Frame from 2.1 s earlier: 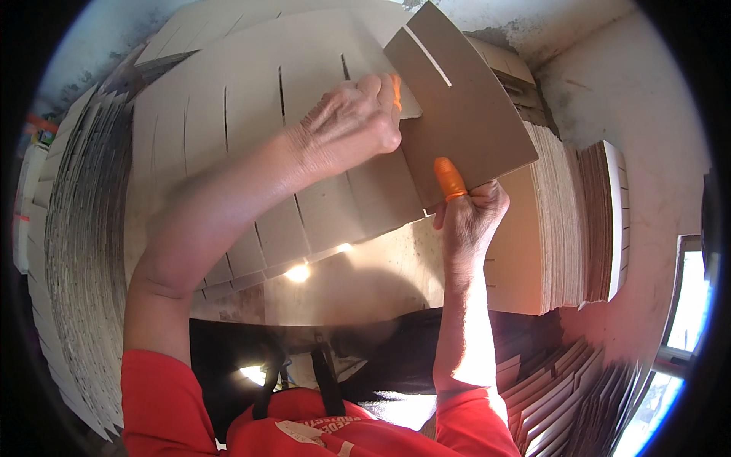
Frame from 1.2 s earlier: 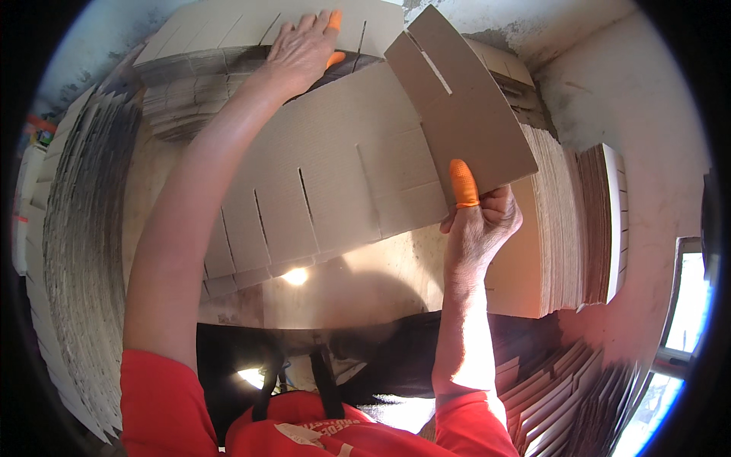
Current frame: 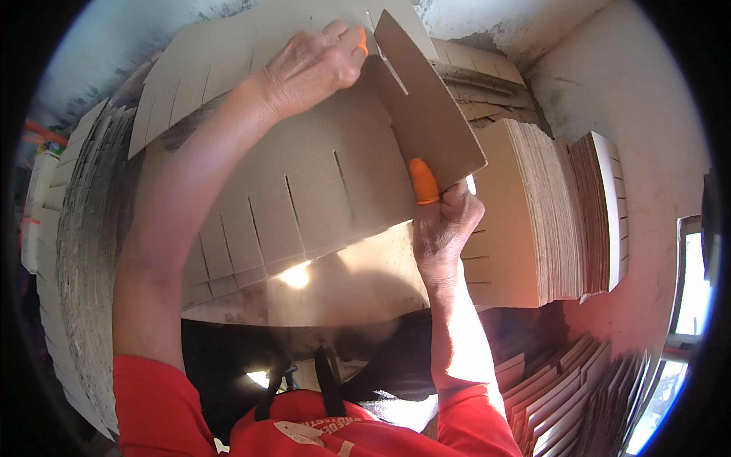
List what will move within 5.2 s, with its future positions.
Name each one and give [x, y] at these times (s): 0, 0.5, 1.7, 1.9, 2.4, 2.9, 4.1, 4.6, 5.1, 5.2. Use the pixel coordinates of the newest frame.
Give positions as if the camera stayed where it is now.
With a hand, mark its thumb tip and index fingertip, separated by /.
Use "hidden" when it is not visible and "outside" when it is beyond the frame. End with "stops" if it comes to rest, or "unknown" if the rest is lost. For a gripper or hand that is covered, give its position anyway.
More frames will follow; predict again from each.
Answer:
cardboard partition grid: [331, 183] [331, 194] [306, 223] [259, 236] [251, 244] [266, 240] [285, 256] [246, 239] [241, 241] [239, 241]
long slotted cardboard strip: [251, 51] [219, 132] [234, 258] [194, 218] [163, 234] [176, 216] [194, 269] [163, 256] [160, 254] [158, 252]
short slotted cardboard sheet: [500, 217] [500, 217] [500, 217] [500, 217] [500, 217] [500, 217] [583, 184] [444, 216] [416, 208] [413, 206]
left hand: [332, 59]/[345, 54] [321, 97]/[335, 83] [186, 298]/[188, 274] [178, 315]/[163, 269] [118, 325]/[114, 310] [96, 269]/[105, 252] [265, 336]/[250, 304] [311, 312]/[306, 295] stops
right hand: [414, 170]/[436, 140] [420, 184]/[478, 130] [411, 112]/[409, 105] [364, 165]/[385, 118] [433, 272]/[421, 245] [459, 273]/[461, 255] [583, 251]/[594, 246] [543, 277]/[589, 200] [515, 250]/[546, 181] [509, 255]/[541, 179]

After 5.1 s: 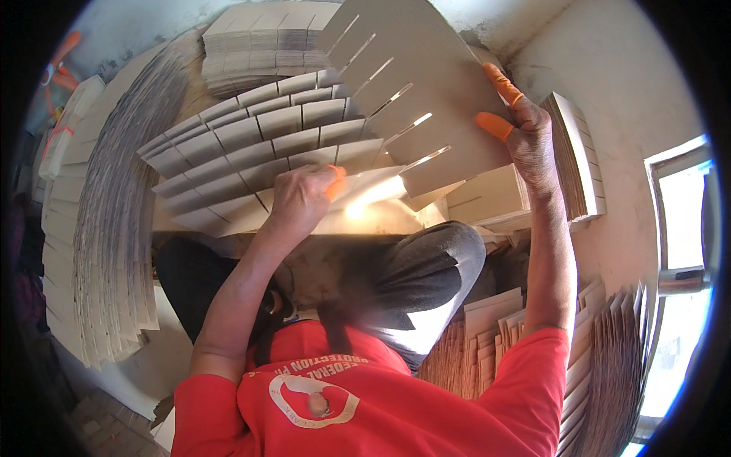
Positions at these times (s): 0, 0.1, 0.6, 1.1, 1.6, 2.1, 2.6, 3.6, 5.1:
cardboard partition grid: [280, 143] [278, 143] [252, 134] [285, 160] [285, 149] [284, 154] [286, 148] [321, 144] [255, 160]
long slotted cardboard strip: [240, 103] [238, 102] [233, 103] [230, 108] [222, 112] [217, 110] [222, 108] [276, 84] [230, 106]
short slotted cardboard sheet: [417, 91] [415, 90] [399, 98] [399, 101] [388, 94] [382, 95] [354, 92] [393, 103] hidden
short slotted cardboard sheet: [485, 197] [485, 197] [485, 197] [485, 197] [485, 197] [485, 197] [485, 197] [489, 133] [348, 104]
left hand: [337, 183]/[338, 171] [337, 183]/[337, 173] [323, 145]/[318, 128] [297, 119]/[301, 116] [290, 83]/[292, 73] [286, 84]/[287, 83] [284, 83]/[284, 83] [249, 206]/[244, 174] [315, 199]/[317, 189]
right hand: [481, 114]/[488, 68] [479, 118]/[486, 70] [468, 126]/[473, 77] [471, 138]/[474, 88] [468, 142]/[472, 91] [461, 143]/[460, 91] [423, 158]/[407, 119] [520, 165]/[533, 163] [423, 109]/[410, 61]

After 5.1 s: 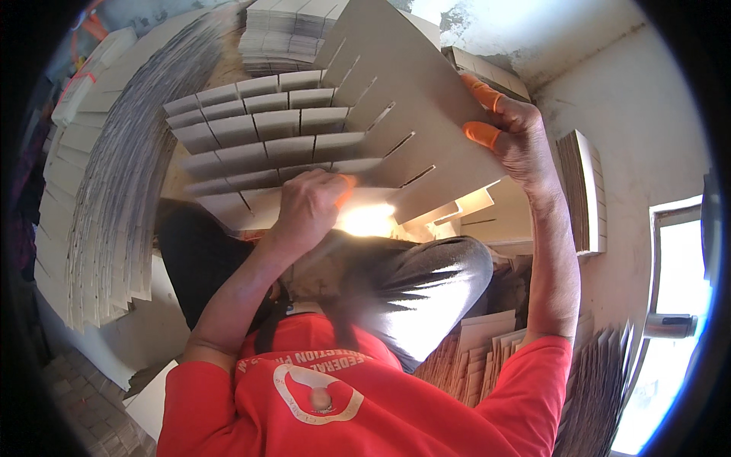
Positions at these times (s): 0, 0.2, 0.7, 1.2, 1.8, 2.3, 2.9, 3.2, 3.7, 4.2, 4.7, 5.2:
cardboard partition grid: [291, 143] [298, 142] [326, 139] [362, 149] [343, 147] [279, 145] [277, 149] [274, 150] [294, 146] [300, 144] [321, 141] [349, 146]
long slotted cardboard strip: [274, 83] [274, 81] [286, 79] [330, 77] [308, 79] [264, 83] [260, 84] [261, 83] [256, 82] [265, 82] [290, 81] [312, 78]
short slotted cardboard sheet: hidden hidden [403, 120] [423, 137] [415, 136] hidden hidden hidden [382, 98] [385, 100] [404, 124] [420, 136]
short slotted cardboard sheet: [405, 109] [382, 117] [368, 133] [376, 141] [368, 136] hidden hidden hidden hidden hidden [360, 119] [377, 138]
short slotted cardboard sheet: [508, 217] [508, 217] [508, 217] [508, 217] [559, 128] [382, 119] [359, 117] [352, 114] [307, 104] [303, 106] [311, 132] [337, 156]
left hand: [343, 193]/[347, 184] [345, 192]/[350, 184] [352, 195]/[355, 186] [310, 198]/[316, 167] [313, 201]/[315, 181] [319, 201]/[319, 191] [318, 201]/[320, 191] [320, 199]/[322, 190] [321, 199]/[323, 190] [323, 200]/[325, 191] [326, 201]/[325, 189] [307, 211]/[309, 172]
right hand: [468, 128]/[464, 80] [437, 141]/[429, 102] [397, 187]/[391, 165] [516, 209]/[530, 192] [582, 142]/[605, 124] [464, 119]/[463, 74] [441, 119]/[439, 72] [432, 135]/[429, 99] [372, 152]/[355, 115] [366, 156]/[380, 158] [343, 174]/[350, 170] [514, 201]/[536, 187]

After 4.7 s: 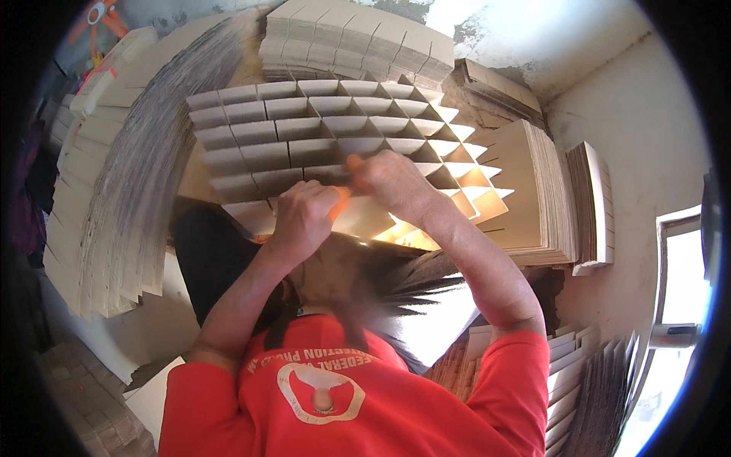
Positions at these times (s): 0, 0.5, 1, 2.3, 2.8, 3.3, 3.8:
cardboard partition grid: [337, 146] [364, 152] [364, 152] [259, 148] [261, 147] [259, 149] [277, 152]
long slotted cardboard strip: [308, 88] [330, 86] [330, 86] [233, 96] stops
short slotted cardboard sheet: [417, 131] [432, 143] [432, 143] hidden hidden hidden hidden
short slotted cardboard sheet: [375, 126] [391, 145] [391, 145] hidden hidden hidden hidden
short slotted cardboard sheet: [329, 137] [354, 161] [354, 161] hidden hidden hidden hidden
short slotted cardboard sheet: [514, 189] [514, 189] [523, 169] [302, 121] [285, 121] [273, 124] [265, 121]
left hand: [341, 204]/[340, 193] [323, 213]/[326, 175] [289, 201]/[286, 169] [292, 207]/[290, 198] [288, 208]/[294, 197] [291, 213]/[296, 202] [298, 205]/[299, 195]
right hand: [357, 179]/[365, 175] [522, 209]/[543, 195] [540, 196]/[545, 199] [382, 124]/[374, 81] [376, 132]/[367, 90] [377, 128]/[366, 86] [349, 159]/[332, 132]

